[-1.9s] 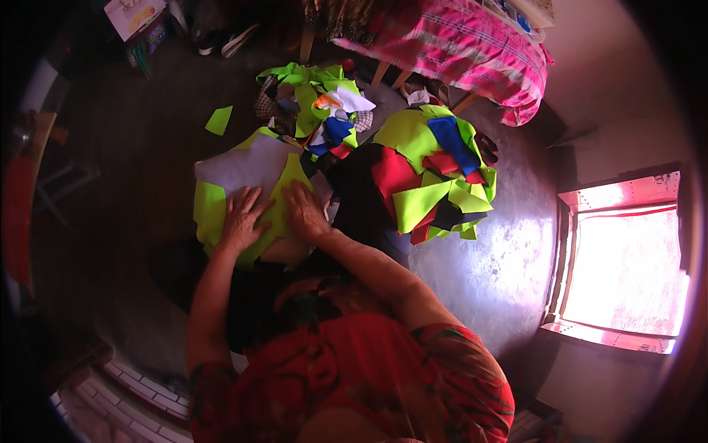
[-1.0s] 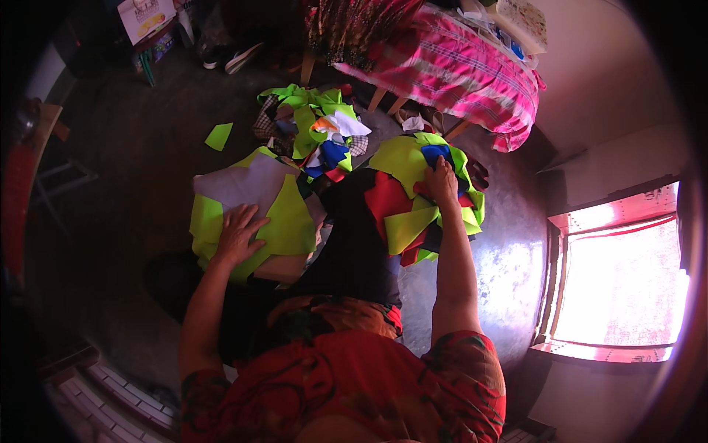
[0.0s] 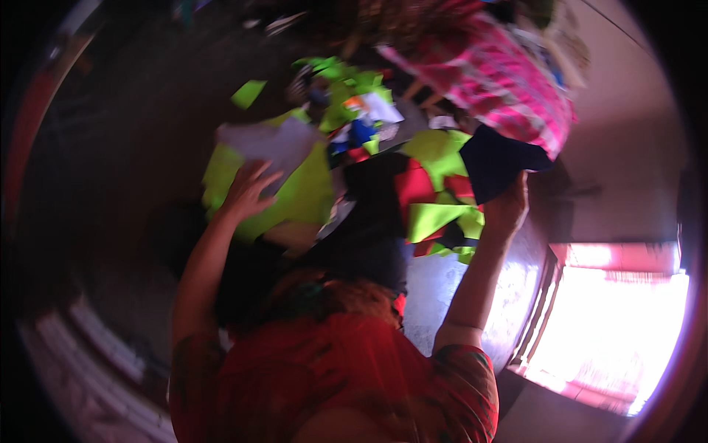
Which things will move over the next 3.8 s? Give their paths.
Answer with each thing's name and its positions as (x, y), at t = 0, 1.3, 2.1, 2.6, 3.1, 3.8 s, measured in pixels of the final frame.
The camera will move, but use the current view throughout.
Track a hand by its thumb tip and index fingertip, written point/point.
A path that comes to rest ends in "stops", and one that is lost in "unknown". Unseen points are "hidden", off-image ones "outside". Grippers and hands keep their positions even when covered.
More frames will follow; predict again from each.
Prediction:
dark blue fabric piece: (496, 161) (281, 223) (289, 228) (284, 230) (275, 230) (265, 221)
left hand: (272, 199)/(279, 174) (270, 223)/(267, 209) (271, 227)/(267, 219) (271, 226)/(265, 219) (266, 209)/(264, 199) (271, 185)/(269, 173)
right hand: (526, 175)/(511, 148) (282, 236)/(274, 223) (306, 201)/(300, 199) (296, 212)/(292, 205) (283, 219)/(279, 212) (285, 233)/(275, 206)

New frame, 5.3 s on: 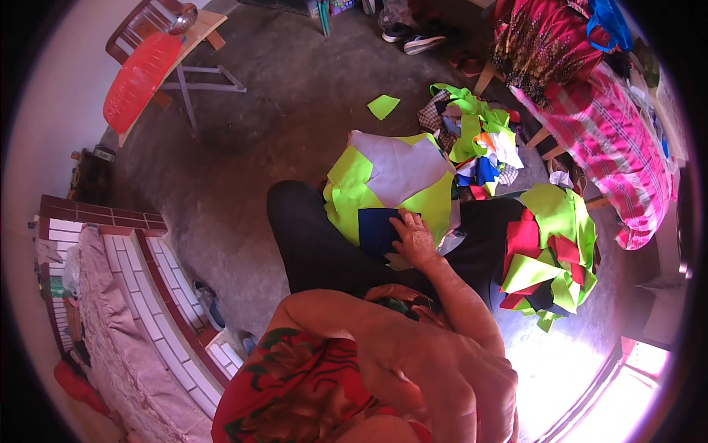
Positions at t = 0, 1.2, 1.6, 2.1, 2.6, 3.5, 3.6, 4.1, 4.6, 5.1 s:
red rectangular fabric piece: (564, 249) (564, 249) (564, 249) (564, 249) (564, 249) (511, 228) (466, 225) (410, 236) (388, 203) (382, 193)
left hand: (391, 416)/outside (375, 414)/outside (426, 438)/outside (404, 205)/(409, 196) (392, 211)/(395, 207) (399, 209)/(402, 203) (402, 208)/(406, 204) (410, 236)/(415, 221) (379, 192)/(372, 178) (370, 175)/(365, 161)
right hand: (395, 245)/(393, 220) (395, 244)/(393, 220) (391, 245)/(389, 219) (405, 248)/(405, 223) (553, 247)/(571, 233) (527, 215)/(523, 202) (481, 211)/(475, 200) (421, 219)/(421, 219) (419, 222)/(422, 215) (413, 227)/(417, 219)

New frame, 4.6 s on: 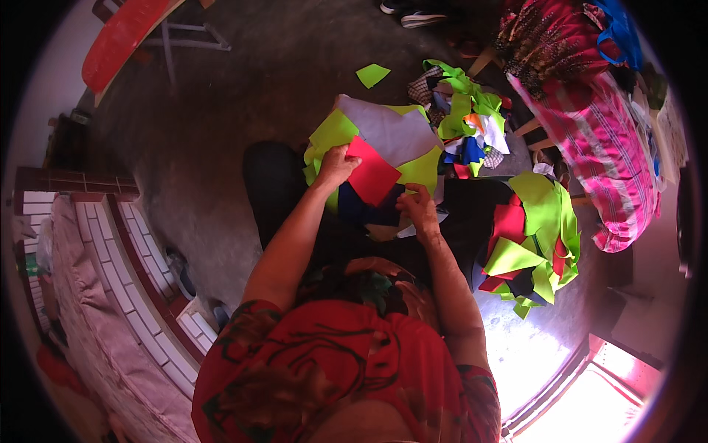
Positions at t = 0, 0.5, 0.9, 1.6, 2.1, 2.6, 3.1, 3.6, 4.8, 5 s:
red rectangular fabric piece: (371, 172) (365, 160) (374, 162) (370, 153) stops
neon green notched fabric piece: hidden hidden hidden (572, 224) (566, 217) (567, 212) (543, 197) (397, 152) (406, 164) (411, 165)
left hand: (362, 160)/(356, 144) (354, 141)/(349, 127) (364, 153)/(365, 134) (369, 173)/(367, 144) (369, 173)/(368, 145) (370, 174)/(368, 146) (375, 175)/(372, 146) (377, 175)/(372, 146) (372, 179)/(377, 156) (372, 171)/(376, 154)
right hand: (402, 194)/(405, 188) (396, 199)/(399, 191) (390, 199)/(392, 190) (534, 212)/(538, 204) (554, 238)/(563, 236) (571, 240)/(571, 241) (572, 197)/(563, 193) (420, 163)/(416, 155) (400, 195)/(406, 178) (396, 195)/(404, 176)

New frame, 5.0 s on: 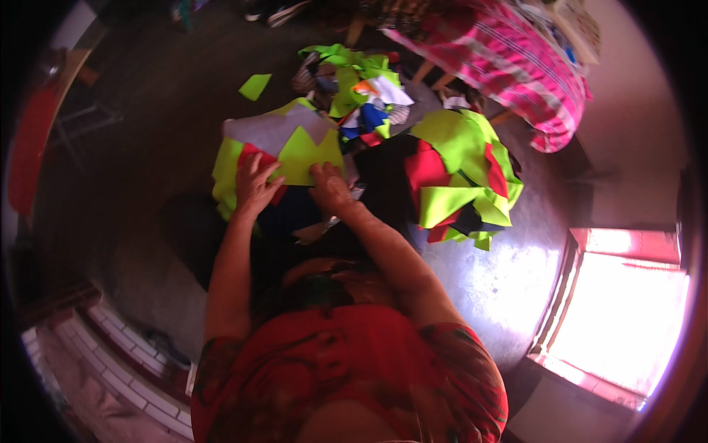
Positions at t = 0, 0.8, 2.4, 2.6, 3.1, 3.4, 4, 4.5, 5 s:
red tapered fabric piece: (496, 172) (491, 156) (296, 175) (278, 143) (263, 139) (260, 138) stops
left hand: (281, 179)/(278, 161) (278, 181)/(279, 162) (289, 166)/(287, 157) (278, 141)/(272, 125) (253, 141)/(242, 126) (249, 142)/(238, 122) (268, 161)/(261, 140) (276, 168)/(270, 145) (277, 170)/(271, 148)
right hand: (313, 191)/(312, 170) (482, 157)/(501, 144) (324, 189)/(318, 183) (321, 192)/(314, 187) (319, 194)/(312, 194) (317, 194)/(310, 195) (319, 198)/(311, 193) (479, 174)/(481, 164) (447, 168)/(456, 141)

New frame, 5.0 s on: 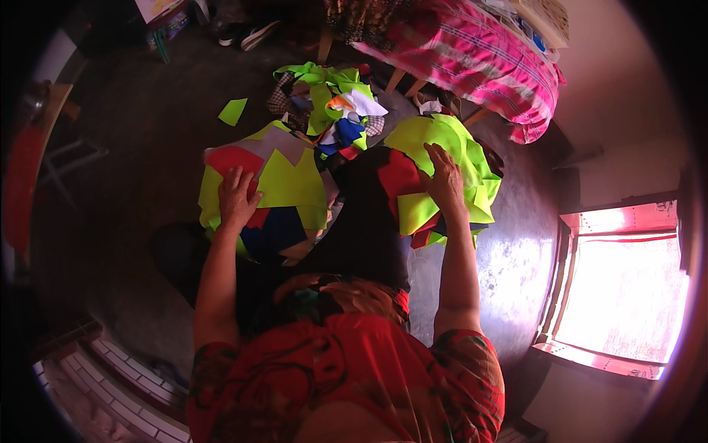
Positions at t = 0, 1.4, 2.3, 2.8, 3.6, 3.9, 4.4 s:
large neon green fabric piece: (419, 141) (300, 191) (272, 215) (268, 207) (267, 142) (275, 130) (279, 152)
left hand: (258, 194)/(250, 173) (269, 212)/(263, 168) (246, 192)/(253, 191) (241, 189)/(248, 184) (234, 187)/(238, 184) (239, 189)/(244, 187) (247, 193)/(247, 190)
right hand: (422, 172)/(428, 145) (331, 167)/(315, 162) (290, 214)/(284, 197) (290, 212)/(284, 200) (270, 143)/(266, 128) (284, 146)/(280, 138) (288, 170)/(281, 167)

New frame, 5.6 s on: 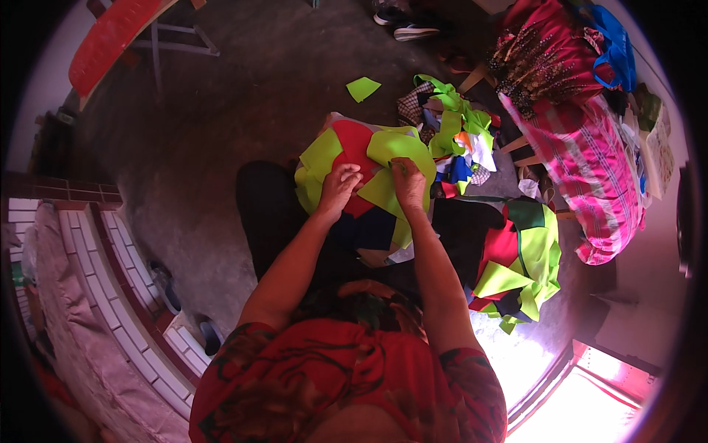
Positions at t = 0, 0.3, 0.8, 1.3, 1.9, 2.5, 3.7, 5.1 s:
rounded neon green fabric piece: (537, 248) (537, 248) (537, 248) (537, 248) (537, 248) (536, 240) (425, 214) (393, 204)
left hand: (359, 175)/(358, 170) (366, 160)/(361, 154) (376, 158)/(375, 158) (347, 166)/(346, 149) (362, 184)/(368, 171) (361, 186)/(369, 172) (387, 190)/(397, 194) (375, 194)/(376, 190)
right hand: (395, 166)/(395, 161) (401, 163)/(401, 159) (389, 177)/(394, 167) (381, 195)/(399, 169) (460, 209)/(477, 187) (517, 245)/(529, 241) (471, 219)/(463, 214) (444, 211)/(435, 205)

